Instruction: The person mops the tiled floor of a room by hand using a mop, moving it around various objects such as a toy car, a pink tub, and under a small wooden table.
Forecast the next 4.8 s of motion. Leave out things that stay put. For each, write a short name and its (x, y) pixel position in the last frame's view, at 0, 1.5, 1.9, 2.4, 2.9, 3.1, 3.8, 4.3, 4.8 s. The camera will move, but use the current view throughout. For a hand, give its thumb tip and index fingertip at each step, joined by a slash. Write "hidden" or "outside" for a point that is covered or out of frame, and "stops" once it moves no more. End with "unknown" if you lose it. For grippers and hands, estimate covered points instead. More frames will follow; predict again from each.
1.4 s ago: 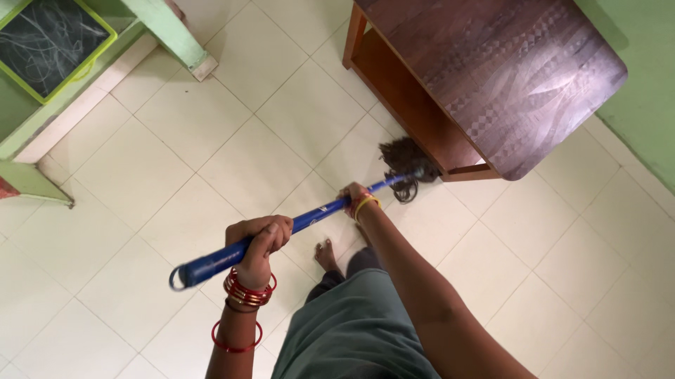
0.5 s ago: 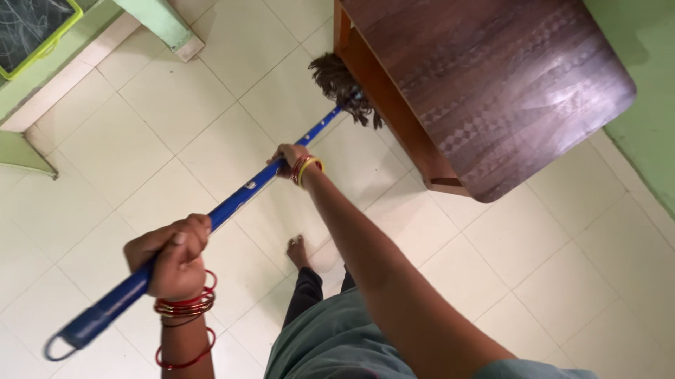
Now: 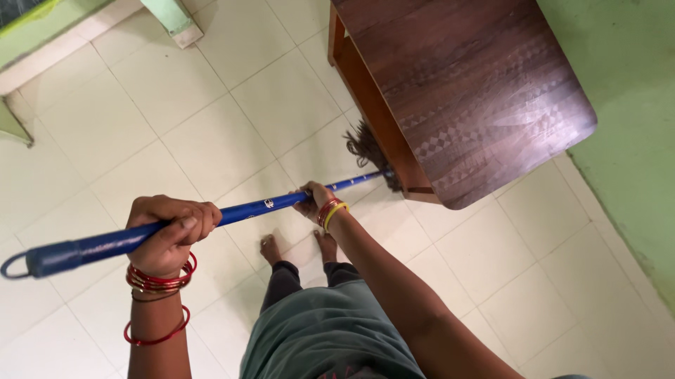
blue-handled string mop: (293, 198) outside outside (427, 344) (529, 313) (553, 312) (645, 328) outside outside
left hand: (185, 219)/(194, 225) outside outside outside outside (564, 370)/outside outside outside outside
right hand: (303, 185)/(300, 190) (264, 371)/(275, 356) (307, 356)/(312, 352) (403, 316)/(402, 309) (492, 277)/(487, 268) (523, 282)/(522, 266) (571, 258)/(570, 266) (642, 265)/(646, 266) (655, 223)/(661, 224)

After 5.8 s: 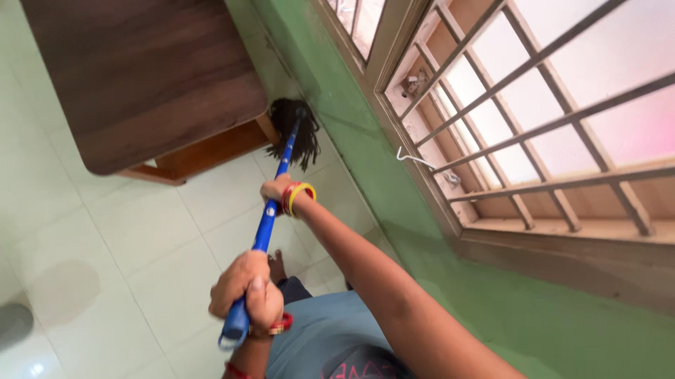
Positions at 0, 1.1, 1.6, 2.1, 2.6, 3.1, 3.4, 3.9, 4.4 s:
blue-handled string mop: (275, 196) (266, 169) (268, 105) (248, 59) (265, 128) (258, 191) (243, 168) (225, 155) (278, 143)
left hand: (255, 278)/(256, 281) (266, 226)/(248, 232) (282, 136)/(269, 139) (258, 73)/(250, 79) (269, 174)/(252, 175) (241, 280)/(217, 279) (218, 231)/(205, 236) (179, 202)/(174, 215) (292, 189)/(288, 191)
right hand: (265, 193)/(275, 190) (271, 146)/(269, 151) (271, 93)/(274, 103) (252, 57)/(254, 66) (275, 119)/(273, 126) (269, 167)/(266, 181) (257, 150)/(256, 159) (238, 144)/(241, 146) (276, 144)/(282, 138)

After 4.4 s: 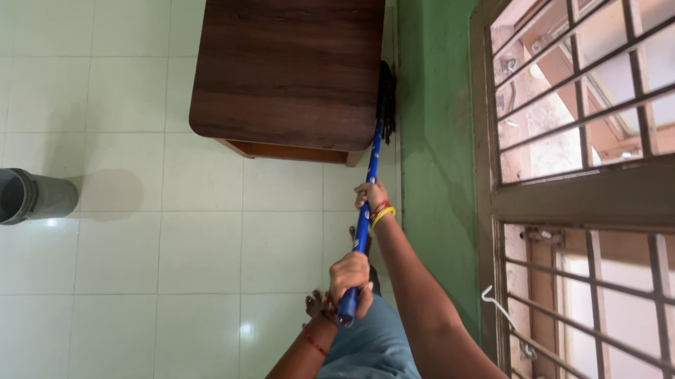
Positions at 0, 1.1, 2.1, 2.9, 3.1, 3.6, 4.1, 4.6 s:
blue-handled string mop: (367, 202) (364, 176) (329, 218) (334, 198) (361, 195) (378, 119) (380, 120) (354, 186)
left hand: (367, 282)/(362, 282) (360, 239)/(346, 251) (277, 294)/(272, 311) (301, 274)/(285, 283) (356, 279)/(346, 284) (386, 160)/(376, 169) (385, 169)/(377, 179) (348, 259)/(329, 262)
right hand: (358, 187)/(366, 183) (355, 162)/(358, 167) (330, 183)/(335, 191) (336, 172)/(346, 179) (357, 168)/(367, 174) (385, 117)/(382, 116) (374, 103)/(372, 93) (358, 161)/(349, 179)

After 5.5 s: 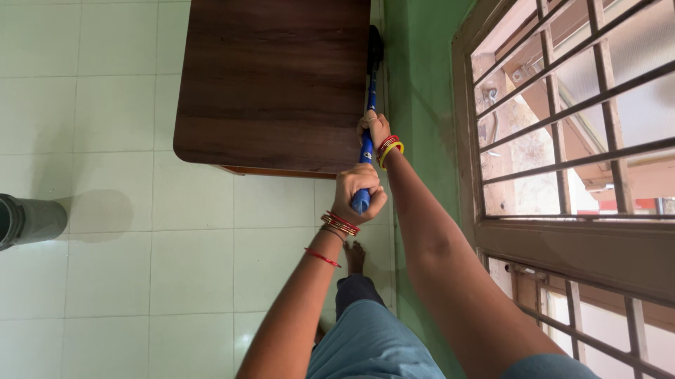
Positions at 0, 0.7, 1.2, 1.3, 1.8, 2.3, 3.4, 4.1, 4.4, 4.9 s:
blue-handled string mop: (368, 135) (335, 233) (270, 360) outside outside outside outside outside outside outside
left hand: (379, 190)/(364, 196) (323, 324)/(303, 327) outside outside outside outside outside outside outside outside
right hand: (367, 113)/(365, 128) (340, 183)/(337, 194) (280, 286)/(274, 304) (265, 313)/(265, 319) (245, 378)/outside outside (173, 359)/(175, 362) (4, 353)/(6, 352) outside outside

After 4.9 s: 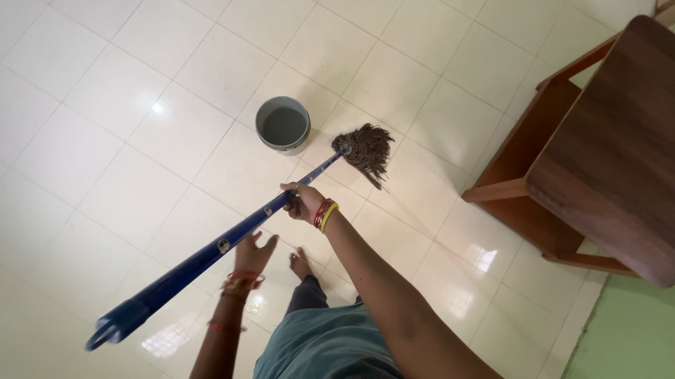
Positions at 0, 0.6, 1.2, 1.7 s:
blue-handled string mop: (283, 199) (274, 188) (265, 151) (211, 177)
left hand: (279, 237)/(266, 214) (295, 179)/(289, 176) (257, 147)/(264, 147) (170, 133)/(189, 141)
right hand: (283, 185)/(288, 194) (314, 180)/(310, 191) (355, 162)/(352, 175) (312, 160)/(314, 167)

